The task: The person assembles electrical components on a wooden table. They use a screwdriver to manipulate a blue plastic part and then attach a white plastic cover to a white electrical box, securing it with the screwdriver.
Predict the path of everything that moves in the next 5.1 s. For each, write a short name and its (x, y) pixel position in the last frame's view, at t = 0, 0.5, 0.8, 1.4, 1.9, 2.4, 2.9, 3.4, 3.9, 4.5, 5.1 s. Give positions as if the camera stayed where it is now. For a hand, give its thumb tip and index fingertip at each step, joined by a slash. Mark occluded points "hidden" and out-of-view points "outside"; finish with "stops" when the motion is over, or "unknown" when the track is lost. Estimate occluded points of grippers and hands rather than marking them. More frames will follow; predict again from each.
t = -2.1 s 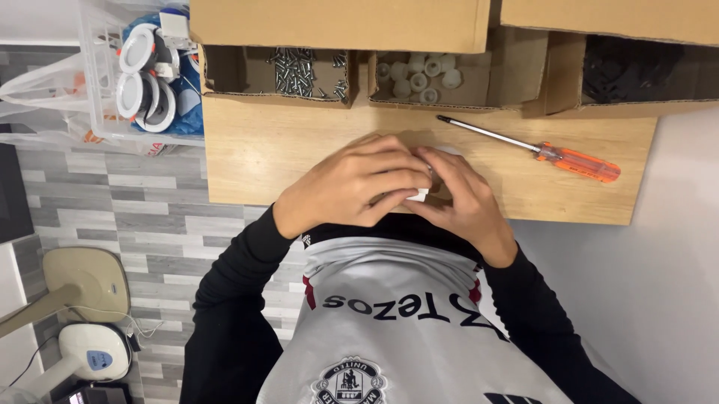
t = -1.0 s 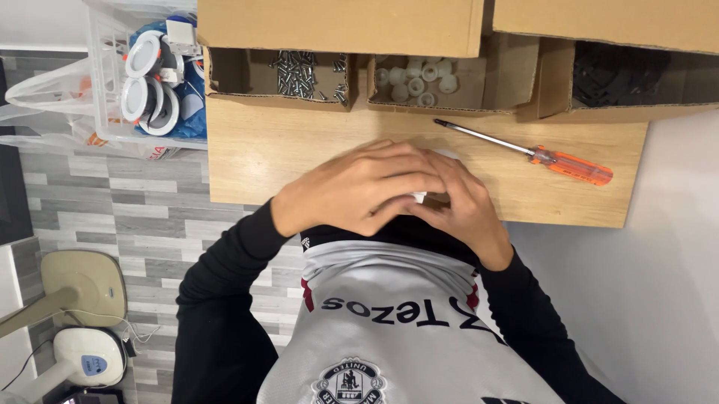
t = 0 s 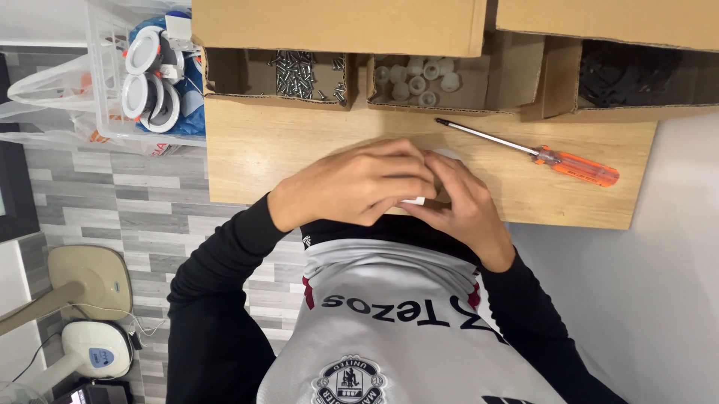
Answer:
orange-handled screwdriver: (531, 151) (531, 151) (531, 151) (531, 151) (531, 151) (531, 151) (531, 151) (531, 151) (531, 151) (536, 160) (509, 193)
white electrical socket box with blue lid: (413, 199) (414, 192) (414, 188) (417, 189) (413, 197) (411, 195) (409, 190) (404, 183) (407, 195) (359, 165) (381, 160)
left hand: (421, 194)/(428, 198) (424, 202)/(441, 200) (435, 201)/(440, 179) (429, 196)/(439, 177) (421, 196)/(424, 194) (435, 217)/(435, 188) (426, 183)/(431, 173) (474, 117)/(483, 115) (418, 216)/(418, 216) (359, 198)/(376, 150) (413, 183)/(397, 143)
right hand: (397, 197)/(423, 154) (392, 198)/(420, 154) (395, 194)/(419, 160) (392, 199)/(421, 157) (393, 197)/(420, 155) (391, 202)/(421, 163) (397, 197)/(421, 161) (396, 200)/(418, 154) (474, 193)/(513, 157) (558, 182)/(582, 170) (574, 206)/(580, 197)

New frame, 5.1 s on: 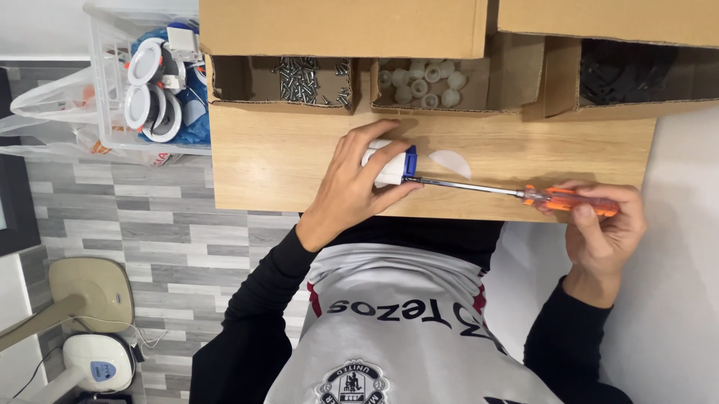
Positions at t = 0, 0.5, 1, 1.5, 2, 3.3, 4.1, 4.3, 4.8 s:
left hand: (422, 185)/(405, 145) (422, 186)/(409, 144) (422, 185)/(408, 143) (421, 185)/(409, 143) (422, 184)/(408, 143) (420, 182)/(407, 142) (404, 181)/(408, 141) stops
right hand: (580, 204)/(586, 195) (567, 201)/(572, 191) (554, 214)/(565, 186) (552, 210)/(571, 194) (554, 203)/(560, 192) (552, 206)/(563, 193) (560, 200)/(559, 187) (557, 207)/(564, 195) (562, 200)/(559, 193)

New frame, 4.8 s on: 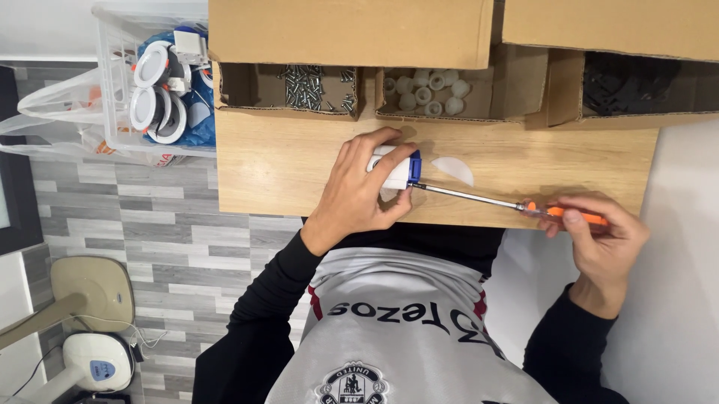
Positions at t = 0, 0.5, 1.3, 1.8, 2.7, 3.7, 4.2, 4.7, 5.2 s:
orange-handled screwdriver: (515, 206) (514, 205) (514, 205) (516, 207) (546, 193) (539, 197) (523, 199) (518, 201) (517, 202)
left hand: (409, 186)/(411, 147) (408, 186)/(412, 147) (407, 186)/(411, 147) (408, 185)/(410, 148) (351, 119)/(338, 108) (418, 195)/(411, 155) (419, 189)/(421, 155) stops
right hand: (565, 208)/(562, 201) (569, 206)/(559, 200) (556, 221)/(566, 208) (560, 217)/(564, 203) (591, 224)/(606, 205) (604, 211)/(616, 204) (585, 210)/(596, 203) (577, 210)/(576, 200) (553, 227)/(574, 213)

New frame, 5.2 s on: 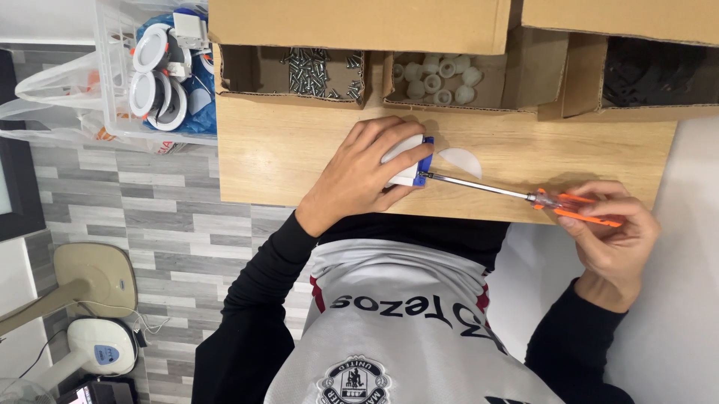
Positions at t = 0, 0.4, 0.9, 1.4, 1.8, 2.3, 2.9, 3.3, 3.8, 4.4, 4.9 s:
right hand: (562, 223)/(584, 208) (569, 212)/(577, 199) (575, 201)/(572, 194) (584, 197)/(569, 186) (561, 217)/(578, 201) (562, 216)/(577, 202) (562, 217)/(572, 207) (573, 208)/(575, 199) (580, 212)/(576, 194) (587, 202)/(575, 194) (576, 209)/(576, 190)

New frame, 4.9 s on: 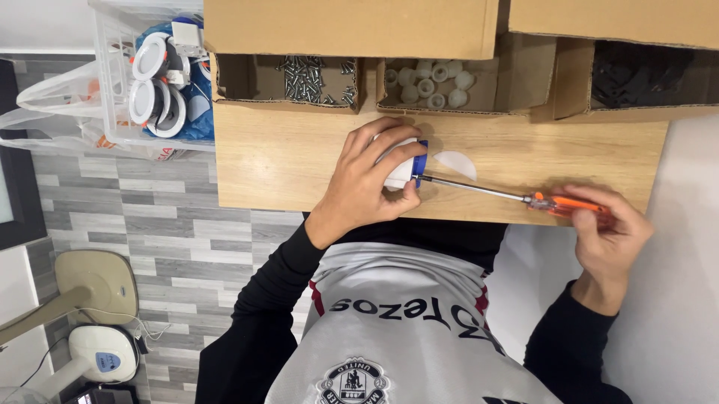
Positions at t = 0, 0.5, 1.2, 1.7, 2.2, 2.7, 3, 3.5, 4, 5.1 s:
orange-handled screwdriver: (518, 199) (521, 198) (523, 198) (535, 202) (553, 182) (549, 187) (543, 193) (533, 198) (528, 202) (521, 205)
left hand: (414, 177)/(421, 150) (416, 179)/(421, 154) (418, 180)/(422, 154) (429, 181)/(428, 176) (308, 85)/(288, 92) (428, 195)/(415, 133) (428, 194)/(420, 148) (429, 187)/(419, 164) (428, 188)/(422, 171) (420, 182)/(432, 171)
right hand: (571, 210)/(571, 191) (559, 219)/(571, 219) (570, 217)/(579, 209) (586, 224)/(597, 219) (605, 219)/(613, 205) (625, 204)/(627, 198) (620, 206)/(625, 201) (608, 209)/(613, 203) (603, 209)/(591, 203) (573, 212)/(576, 195)

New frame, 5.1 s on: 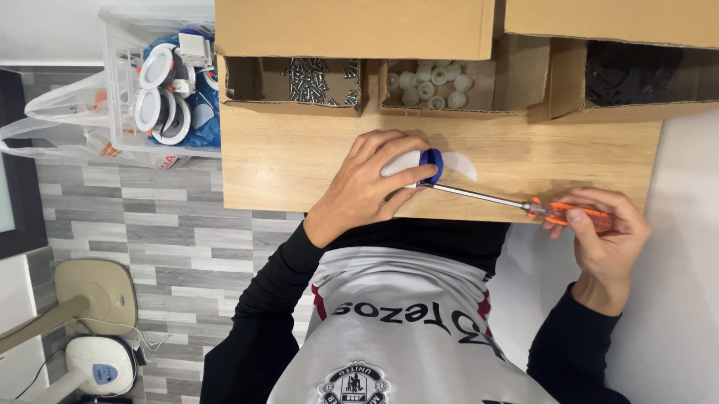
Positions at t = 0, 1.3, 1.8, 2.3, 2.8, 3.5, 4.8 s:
right hand: (571, 209)/(574, 194) (575, 202)/(569, 198) (583, 199)/(568, 192) (565, 212)/(575, 195) (568, 214)/(582, 199) (564, 217)/(582, 197) (577, 223)/(592, 216)

